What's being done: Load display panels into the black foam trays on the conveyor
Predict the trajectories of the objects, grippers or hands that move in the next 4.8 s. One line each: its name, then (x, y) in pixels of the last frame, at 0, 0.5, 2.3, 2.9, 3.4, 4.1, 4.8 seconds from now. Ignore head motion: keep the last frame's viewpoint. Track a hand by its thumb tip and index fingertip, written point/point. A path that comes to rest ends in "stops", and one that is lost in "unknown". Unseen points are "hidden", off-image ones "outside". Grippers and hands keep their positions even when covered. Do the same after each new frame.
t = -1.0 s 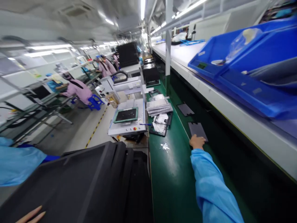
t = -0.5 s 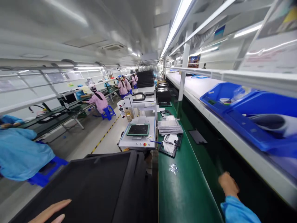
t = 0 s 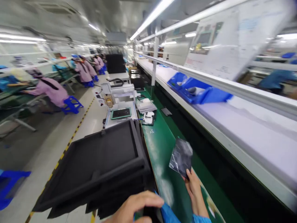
display panel with glossy black face: (181, 158) outside hidden (173, 211) outside hidden hidden
display panel with silver back: (166, 111) (166, 111) (175, 129) (186, 210) outside hidden hidden
left hand: outside/(162, 204) outside/(179, 220) unknown
right hand: (186, 169)/(185, 166) outside (178, 128)/(179, 127) outside unknown

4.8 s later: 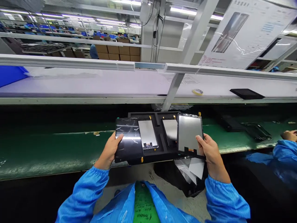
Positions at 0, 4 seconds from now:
display panel with silver back: (190, 134) (168, 153)
right hand: (197, 136)/(197, 134) (147, 183)/(143, 160)

